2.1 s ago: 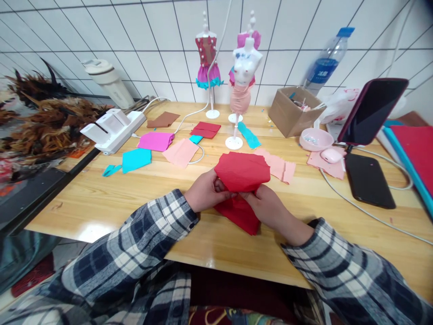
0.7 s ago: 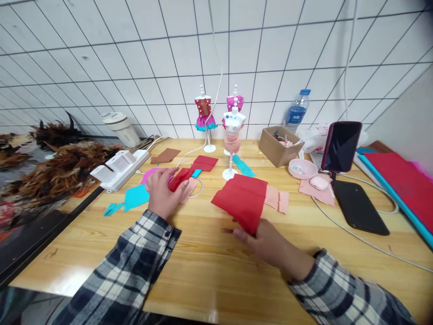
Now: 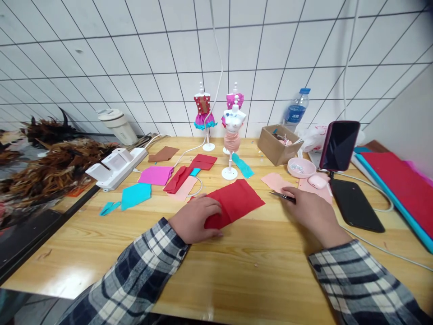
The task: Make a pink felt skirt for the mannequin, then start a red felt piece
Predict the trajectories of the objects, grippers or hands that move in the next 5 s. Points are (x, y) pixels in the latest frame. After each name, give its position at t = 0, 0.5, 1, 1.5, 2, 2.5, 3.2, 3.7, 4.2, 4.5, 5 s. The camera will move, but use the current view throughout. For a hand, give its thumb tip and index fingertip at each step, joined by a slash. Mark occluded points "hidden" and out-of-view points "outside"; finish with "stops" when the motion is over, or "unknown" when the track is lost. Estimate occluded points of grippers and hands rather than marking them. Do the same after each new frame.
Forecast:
long red felt sheet: (233, 202) (241, 196) (236, 197) (237, 200) (232, 205) (236, 200) (243, 202) stops
black thread snips: (284, 196) (269, 206) (269, 207) (287, 187) (291, 193) stops
left hand: (222, 237)/(222, 222) (219, 227)/(222, 216) (218, 210)/(217, 213) (218, 218)/(218, 213) (212, 214)/(215, 212) (221, 213)/(226, 214) (212, 212)/(212, 213) (210, 208)/(207, 210) (212, 205)/(206, 204) (242, 239)/(241, 210) (246, 248)/(237, 213)
right hand: (283, 200)/(279, 191) (272, 207)/(258, 203) (275, 210)/(265, 208) (287, 191)/(285, 184) (242, 230)/(236, 204) (246, 224)/(239, 215) (246, 221)/(243, 221) (243, 215)/(247, 220) stops

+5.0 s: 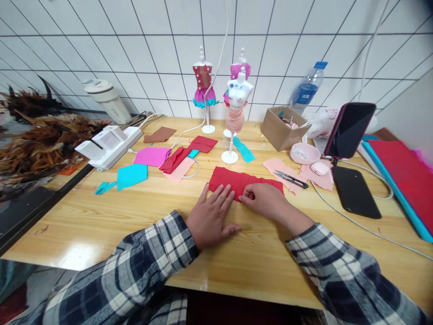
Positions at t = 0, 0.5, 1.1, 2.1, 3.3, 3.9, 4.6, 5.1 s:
left hand: (243, 228)/(236, 195) (226, 219)/(221, 189) (248, 232)/(244, 197) (244, 227)/(243, 197) (245, 222)/(246, 196) (244, 222)/(247, 197) (245, 219)/(246, 196) (248, 228)/(247, 199)
right hand: (241, 197)/(248, 202) (239, 197)/(243, 201) (244, 195)/(245, 200) (259, 193)/(264, 201) (271, 202)/(272, 196) (256, 210)/(257, 184) (280, 211)/(282, 190) (239, 215)/(233, 190)

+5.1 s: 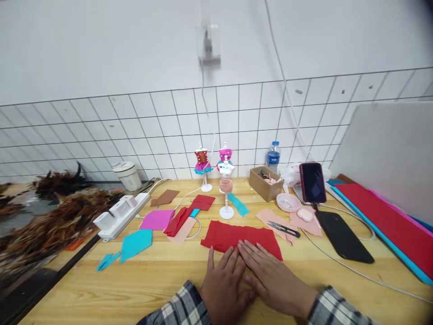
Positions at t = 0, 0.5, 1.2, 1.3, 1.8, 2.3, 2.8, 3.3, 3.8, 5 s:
folded red felt piece: (178, 220) (178, 220) (178, 220) (178, 220) (178, 220) (178, 220) (178, 220) (182, 216) (183, 211) (181, 216)
folded light pink felt piece: (183, 230) (183, 230) (183, 230) (183, 230) (183, 230) (183, 230) (183, 230) (191, 223) (189, 218) (182, 228)
small turquoise felt strip: (195, 213) (195, 213) (195, 213) (195, 213) (195, 213) (195, 213) (195, 213) (195, 213) (200, 210) (204, 212)
left hand: (256, 293)/(251, 256) (219, 253)/(217, 234) (230, 258)/(229, 230) (245, 283)/(243, 244) (231, 271)/(231, 245) (215, 258)/(214, 237) (183, 237)/(185, 234) (193, 236)/(192, 236) (194, 230)/(193, 224) (216, 268)/(215, 261)
right hand: (245, 277)/(236, 248) (247, 279)/(240, 252) (250, 279)/(240, 253) (250, 278)/(240, 252) (252, 276)/(241, 252) (253, 286)/(243, 247) (238, 278)/(229, 245) (239, 272)/(232, 254) (242, 261)/(241, 250) (270, 278)/(260, 262)

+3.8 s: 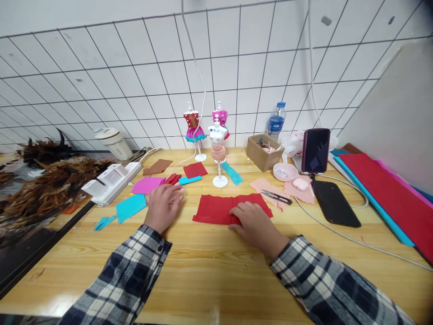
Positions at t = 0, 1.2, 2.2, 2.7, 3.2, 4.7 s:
thin white tape roll: (179, 191) (177, 195) (178, 192) (175, 186) hidden (209, 213)
folded light pink felt piece: (177, 187) (170, 196) (176, 190) (175, 187) hidden (179, 191)
left hand: (184, 198)/(183, 193) (204, 231)/(205, 225) (184, 206)/(184, 203) (170, 192)/(169, 193) unknown
right hand: (230, 226)/(230, 216) (255, 239)/(248, 226) (226, 253)/(218, 218) (226, 252)/(217, 221) (228, 241)/(221, 223) (228, 228)/(223, 217)

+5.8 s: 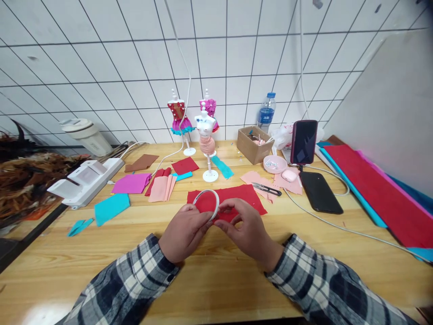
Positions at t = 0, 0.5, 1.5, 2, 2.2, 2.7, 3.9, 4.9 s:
thin white tape roll: (206, 205) (203, 206) (204, 203) (185, 191) (153, 182) (158, 189) stops
white tape strip: hidden hidden (221, 210) (214, 213) (222, 200) (223, 209) (190, 218) (191, 232)
left hand: (210, 222)/(215, 224) (213, 222)/(214, 225) (207, 220)/(211, 218) (175, 194)/(178, 202) (167, 192)/(164, 189) (193, 219)/(197, 219) (186, 223)/(192, 216) (186, 219)/(192, 217)
right hand: (216, 223)/(219, 210) (215, 220)/(219, 207) (230, 207)/(228, 207) (238, 217)/(231, 218) (240, 203)/(240, 205) (240, 210)/(241, 209) (193, 214)/(204, 218) (190, 234)/(198, 234)

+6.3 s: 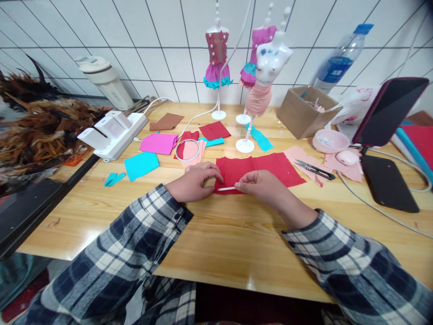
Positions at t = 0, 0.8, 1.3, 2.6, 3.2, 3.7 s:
white tape strip: (227, 189) (225, 189) (226, 191) (227, 192) (236, 188) (237, 187)
left hand: (213, 188)/(222, 184) (211, 188)/(222, 184) (213, 188)/(222, 184) (220, 188)/(225, 180) (218, 186)/(233, 190) (216, 187)/(232, 191)
right hand: (233, 186)/(241, 192) (235, 186)/(242, 193) (239, 187)/(244, 195) (239, 189)/(243, 191) (242, 184)/(243, 186) (244, 184)/(250, 176)

